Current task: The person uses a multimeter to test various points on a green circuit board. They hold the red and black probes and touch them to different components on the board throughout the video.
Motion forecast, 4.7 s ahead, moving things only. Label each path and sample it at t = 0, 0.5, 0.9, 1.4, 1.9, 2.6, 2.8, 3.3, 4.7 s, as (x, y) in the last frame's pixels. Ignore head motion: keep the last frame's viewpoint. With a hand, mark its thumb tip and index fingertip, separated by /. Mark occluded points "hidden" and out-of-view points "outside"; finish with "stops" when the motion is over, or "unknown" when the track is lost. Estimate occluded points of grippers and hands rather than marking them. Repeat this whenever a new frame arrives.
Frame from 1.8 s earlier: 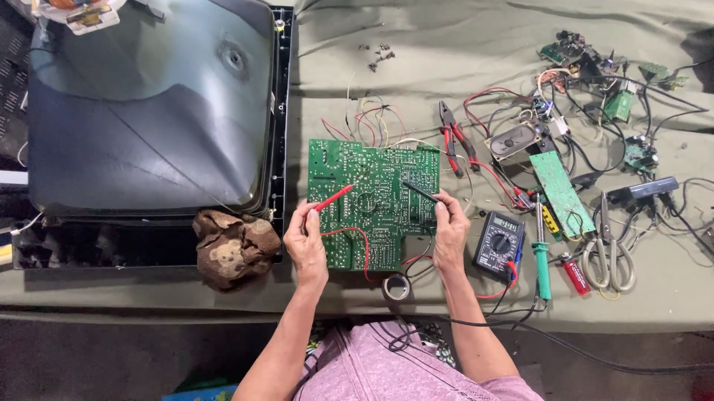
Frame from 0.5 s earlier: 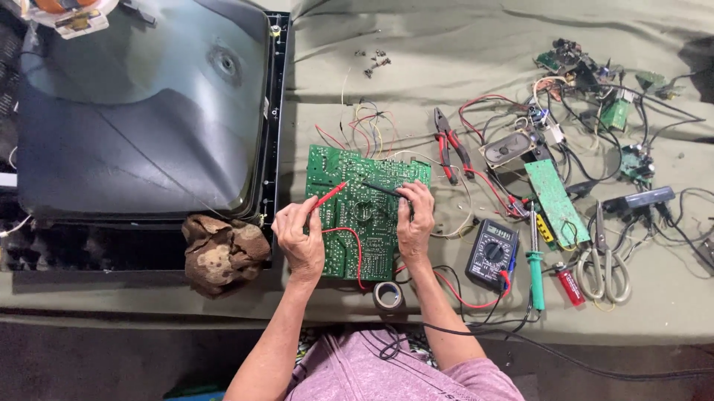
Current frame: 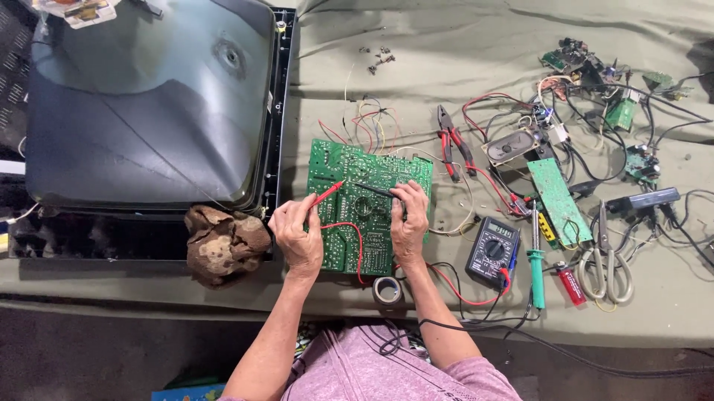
red multimeter probe: (326, 194) (327, 192) (326, 193) (311, 200) (298, 206) (301, 207) (302, 208) (300, 204) (303, 194)
black multimeter probe: (377, 192) (377, 190) (376, 190) (370, 193) (350, 197) (348, 199) (348, 199) (346, 189) (351, 187)
left hand: (315, 206)/(315, 196) (315, 205)/(317, 194) (316, 206)/(316, 195) (298, 214)/(300, 204) (287, 220)/(289, 208) (291, 221)/(291, 212) (292, 222)/(292, 215) (289, 221)/(289, 211) (291, 208)/(292, 199)
right hand: (397, 198)/(391, 190) (395, 197)/(388, 189) (391, 196)/(387, 189) (385, 199)/(381, 192) (367, 203)/(364, 196) (365, 205)/(362, 199) (365, 207)/(362, 200) (368, 199)/(365, 193) (368, 195)/(365, 189)

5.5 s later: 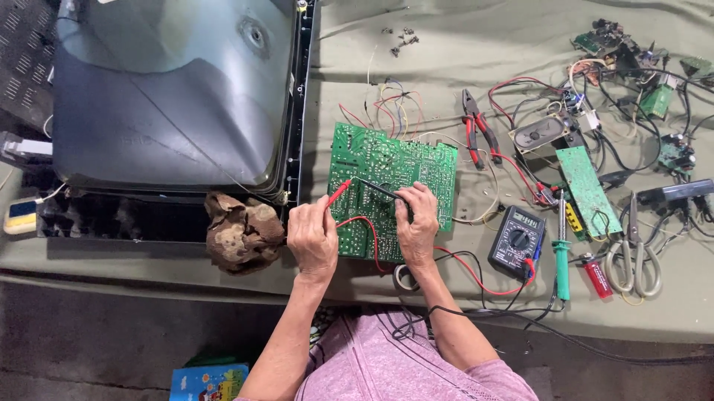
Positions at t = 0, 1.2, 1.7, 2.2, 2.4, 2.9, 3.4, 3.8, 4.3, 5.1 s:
red multimeter probe: (337, 193) (334, 192) (344, 198) (348, 201) (349, 201) (349, 201) (349, 205) stops
black multimeter probe: (380, 189) (377, 188) (393, 190) (393, 198) (393, 199) (393, 199) (394, 202) stops
left hand: (324, 206)/(327, 198) (321, 205)/(323, 197) (328, 212)/(333, 203) (333, 214)/(336, 206) (334, 213)/(338, 206) (334, 215)/(337, 206) (333, 217)/(338, 209) stops
right hand: (398, 199)/(396, 193) (394, 196)/(392, 191) (411, 198)/(408, 193) (411, 206)/(408, 201) (410, 207)/(408, 203) (413, 207)/(410, 203) (412, 210)/(409, 206) stops

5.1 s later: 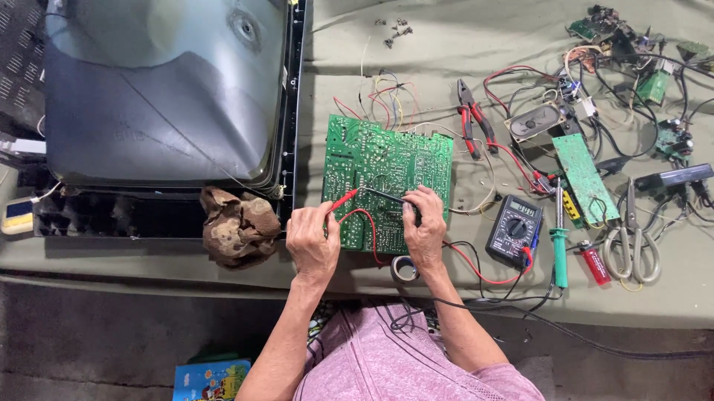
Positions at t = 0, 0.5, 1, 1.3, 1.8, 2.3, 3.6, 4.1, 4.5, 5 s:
red multimeter probe: (341, 200) (340, 202) (339, 204) (341, 206) (340, 208) (346, 203) (366, 190) (367, 191) (364, 193) (362, 196)
black multimeter probe: (387, 196) (387, 199) (387, 199) (386, 200) (386, 203) (412, 193) (416, 192) (413, 192) (426, 184) (430, 169)
left hand: (327, 212)/(332, 205) (326, 214)/(329, 207) (326, 216)/(329, 209) (327, 217)/(330, 211) (326, 220)/(329, 213) (332, 216)/(335, 208) (352, 200)/(356, 193) (352, 202)/(357, 194) stops
right hand: (406, 203)/(403, 199) (405, 204)/(402, 201) (407, 205)/(403, 202) (405, 206)/(402, 204) (405, 207)/(401, 205) (431, 202)/(426, 199) (433, 198)/(428, 193) (431, 199)/(426, 195) (448, 191)/(441, 186) (449, 172)/(445, 167)

